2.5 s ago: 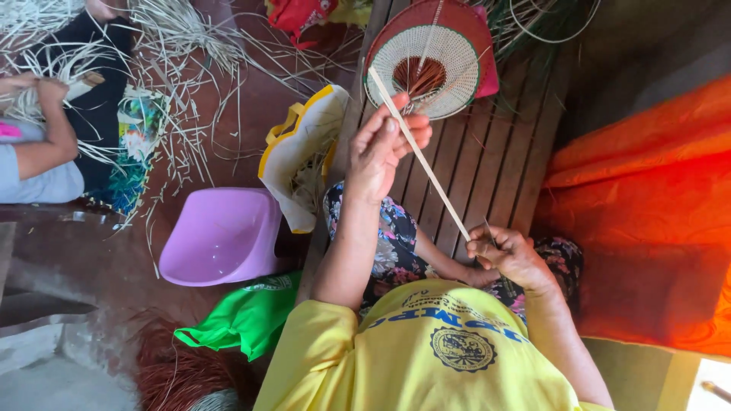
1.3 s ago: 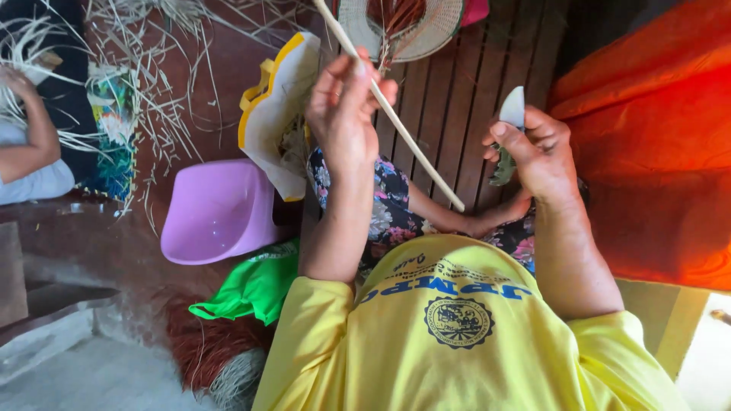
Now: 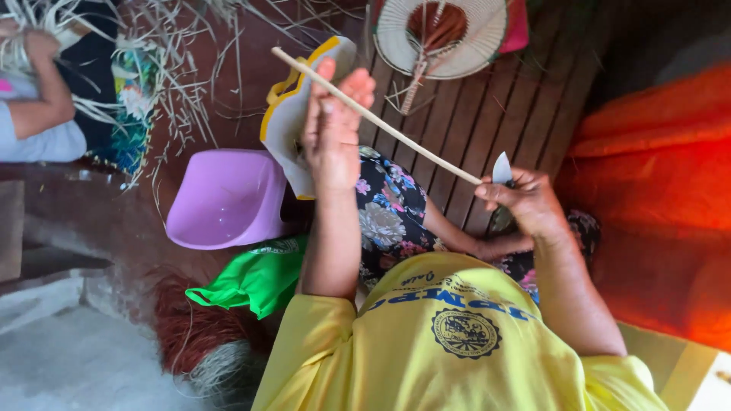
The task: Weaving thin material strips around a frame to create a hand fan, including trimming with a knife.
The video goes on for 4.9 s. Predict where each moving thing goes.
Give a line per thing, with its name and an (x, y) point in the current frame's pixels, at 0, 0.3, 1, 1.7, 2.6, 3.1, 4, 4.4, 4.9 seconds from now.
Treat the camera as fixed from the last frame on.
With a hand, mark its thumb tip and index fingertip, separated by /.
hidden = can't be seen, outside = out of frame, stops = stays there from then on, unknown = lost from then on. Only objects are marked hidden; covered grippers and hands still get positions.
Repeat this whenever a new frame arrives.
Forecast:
small knife with dark patterned handle: (501, 183) (461, 202) (530, 142) (528, 171) (537, 193) (544, 204) (561, 202) (544, 195) (545, 205)
flat pale bamboo strip: (377, 119) (369, 136) (463, 158) (478, 194) (497, 206) (506, 210) (511, 217) (510, 212) (500, 220)
left hand: (328, 104)/(328, 66) (353, 116)/(351, 73) (442, 176)/(464, 150) (468, 201)/(483, 180) (480, 215)/(492, 197) (487, 220)/(501, 202) (482, 239)/(499, 216) (477, 237)/(494, 215) (474, 238)/(488, 218)
right hand: (478, 192)/(482, 184) (448, 213)/(449, 199) (495, 156)/(506, 157) (478, 188)/(502, 175) (491, 194)/(515, 197) (499, 196)/(530, 203) (501, 230)/(519, 213) (493, 218)/(516, 205) (493, 206)/(528, 208)

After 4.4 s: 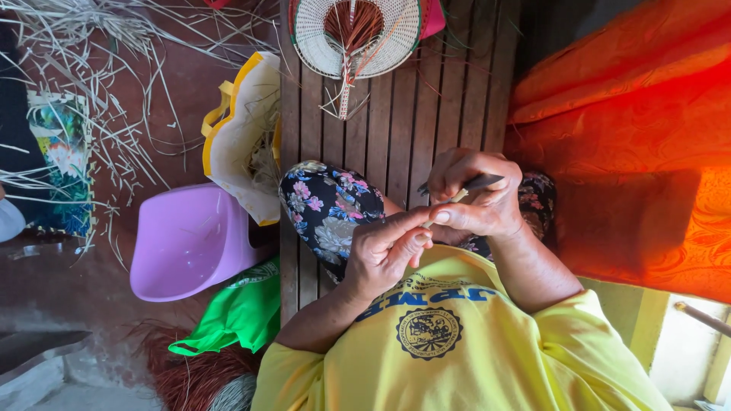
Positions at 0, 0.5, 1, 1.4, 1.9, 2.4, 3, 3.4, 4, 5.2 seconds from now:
small knife with dark patterned handle: (471, 185) (473, 195) (428, 202) (460, 176) (446, 186) (430, 196) (428, 170) (421, 157) (359, 159) (378, 201)
flat pale bamboo strip: (445, 207) (437, 217) (432, 196) (449, 186) (450, 175) (447, 160) (360, 122) (326, 94) (381, 121) (362, 169)
thin bamboo offcut: hidden hidden hidden (486, 160) (475, 153) (474, 181) (393, 162) (366, 130) (384, 121) hidden
left hand: (422, 236)/(432, 212) (420, 238)/(429, 215) (412, 225)/(409, 185) (407, 240)/(415, 213) (411, 235)/(416, 206) (406, 222)/(411, 199) (349, 181)/(353, 168) (320, 162)/(322, 147) (351, 181)/(351, 173) (363, 206)/(362, 202)
right hand: (428, 218)/(449, 199) (424, 207)/(458, 201) (415, 224)/(421, 207) (456, 185)/(439, 185) (450, 180)/(432, 199) (414, 215)/(419, 208) (418, 182)/(431, 164) (425, 156)/(422, 143) (360, 147)/(366, 171) (365, 178)/(377, 204)

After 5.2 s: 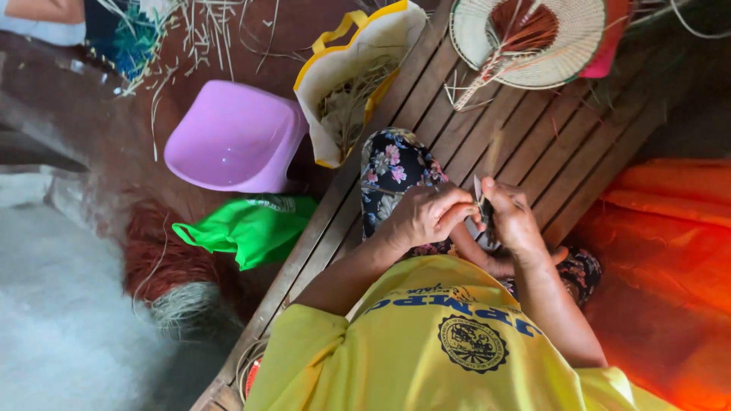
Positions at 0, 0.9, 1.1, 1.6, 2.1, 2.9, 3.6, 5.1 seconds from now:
small knife with dark patterned handle: (482, 205) (563, 211) (591, 217) (629, 228) (504, 198) (422, 132) (508, 172) (383, 185)
flat pale bamboo strip: (489, 169) (597, 232) (621, 241) (661, 252) (539, 185) (345, 101) (445, 173) (351, 137)
thin bamboo offcut: hidden (456, 185) (475, 169) (484, 178) (436, 150) stops
left hand: (473, 203)/(474, 199) (534, 207)/(540, 209) (560, 212)/(566, 217) (502, 201)/(502, 205) (418, 159)/(424, 153) (353, 118)/(347, 110) (443, 191)/(442, 179) (341, 168)/(346, 157)
right hand: (484, 178)/(477, 207) (555, 211)/(564, 208) (577, 220)/(591, 219) (622, 230)/(630, 229) (497, 201)/(512, 215) (410, 147)/(412, 135) (496, 168)/(491, 164) (362, 162)/(344, 144)

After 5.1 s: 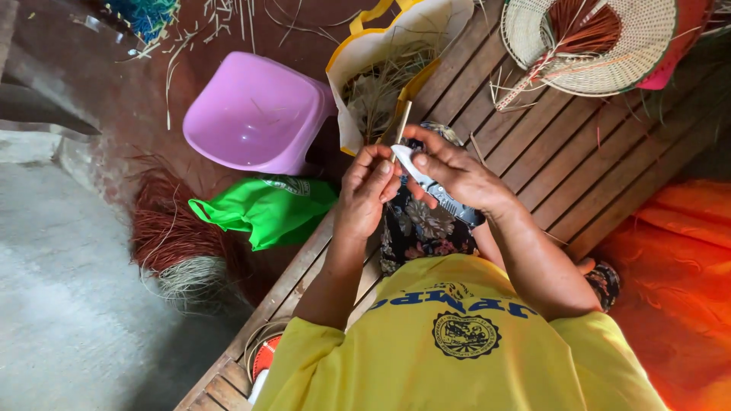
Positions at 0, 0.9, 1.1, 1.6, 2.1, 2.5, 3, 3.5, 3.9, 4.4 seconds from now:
small knife with dark patterned handle: (434, 186) (381, 152) (379, 140) (402, 138) (412, 166) (396, 154) (377, 143) (413, 118) (412, 157) (402, 131)
flat pale bamboo strip: (401, 131) (356, 131) (352, 132) (355, 120) (393, 118) (376, 116) (356, 122) (357, 124) (387, 117) (371, 121)
left hand: (388, 163)/(393, 152) (348, 156)/(350, 151) (346, 157)/(348, 151) (352, 146)/(357, 142) (378, 151)/(381, 138) (363, 151)/(364, 137) (348, 148)/(351, 138) (351, 153)/(357, 147) (375, 150)/(378, 137) (365, 153)/(371, 142)
right hand: (416, 161)/(396, 138) (362, 130)/(349, 129) (360, 119)/(348, 116) (383, 114)/(368, 98) (394, 143)/(373, 130) (377, 136)/(362, 129) (356, 127)/(352, 127) (393, 96)/(381, 91) (390, 139)/(371, 126) (387, 114)/(375, 113)

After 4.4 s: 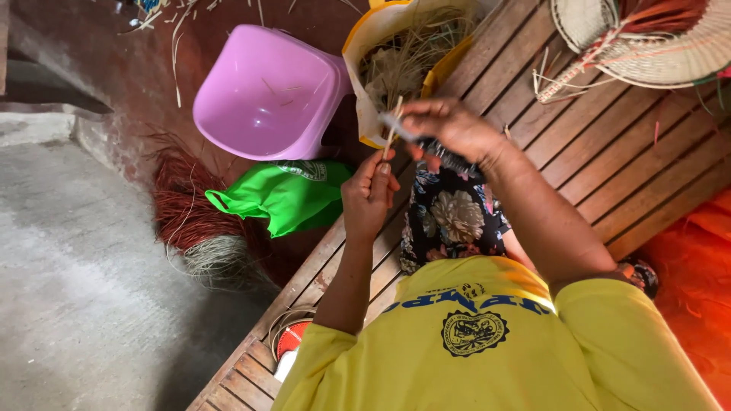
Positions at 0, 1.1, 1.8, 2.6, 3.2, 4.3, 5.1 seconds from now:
small knife with dark patterned handle: (427, 145) (435, 166) (426, 183) (447, 173) (437, 186) (478, 190) (447, 187)
flat pale bamboo strip: (392, 129) (406, 135) (408, 130) (395, 136) (420, 134) (397, 133) (422, 121)
left hand: (385, 166)/(391, 152) (393, 175)/(399, 156) (393, 171)/(394, 152) (381, 174)/(379, 161) (395, 169)/(398, 159) (430, 134)/(429, 127) (411, 173)/(418, 171)
right hand: (410, 125)/(396, 123) (424, 146)/(399, 141) (409, 164)/(385, 146) (428, 146)/(406, 135) (415, 158)/(398, 159) (472, 160)/(458, 124) (434, 165)/(406, 152)

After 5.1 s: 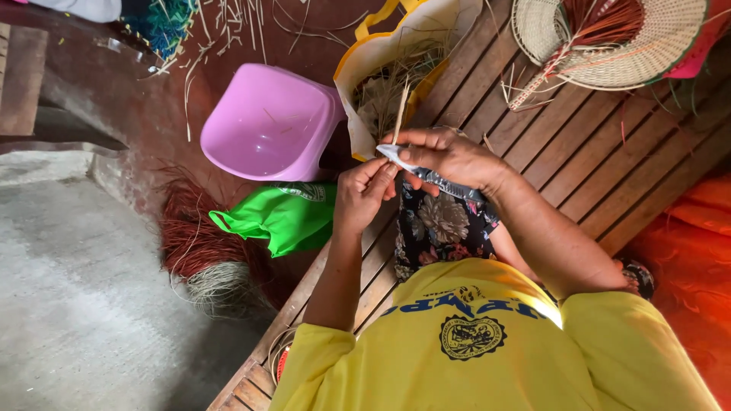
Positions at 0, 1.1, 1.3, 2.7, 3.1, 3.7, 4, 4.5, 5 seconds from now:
small knife with dark patterned handle: (425, 175) (422, 168) (427, 171) (453, 107) (416, 181) (456, 109) (416, 174) (428, 145) (496, 169)
flat pale bamboo strip: (400, 119) (394, 125) (400, 128) (393, 147) (397, 131) (379, 138) (391, 130) (397, 147) (421, 140)
left hand: (393, 166)/(400, 166) (388, 166)/(398, 167) (393, 171)/(404, 172) (392, 184)/(401, 181) (388, 178)/(392, 169) (378, 176)/(377, 163) (391, 174)/(389, 163) (393, 184)/(397, 177) (415, 183)/(409, 168)
right hand: (411, 155)/(386, 145) (404, 154)/(382, 150) (411, 156)/(389, 155) (427, 84)/(410, 86) (399, 165)/(380, 165) (433, 79)/(417, 80) (402, 160)/(380, 156) (410, 127)/(392, 130) (485, 135)/(474, 140)

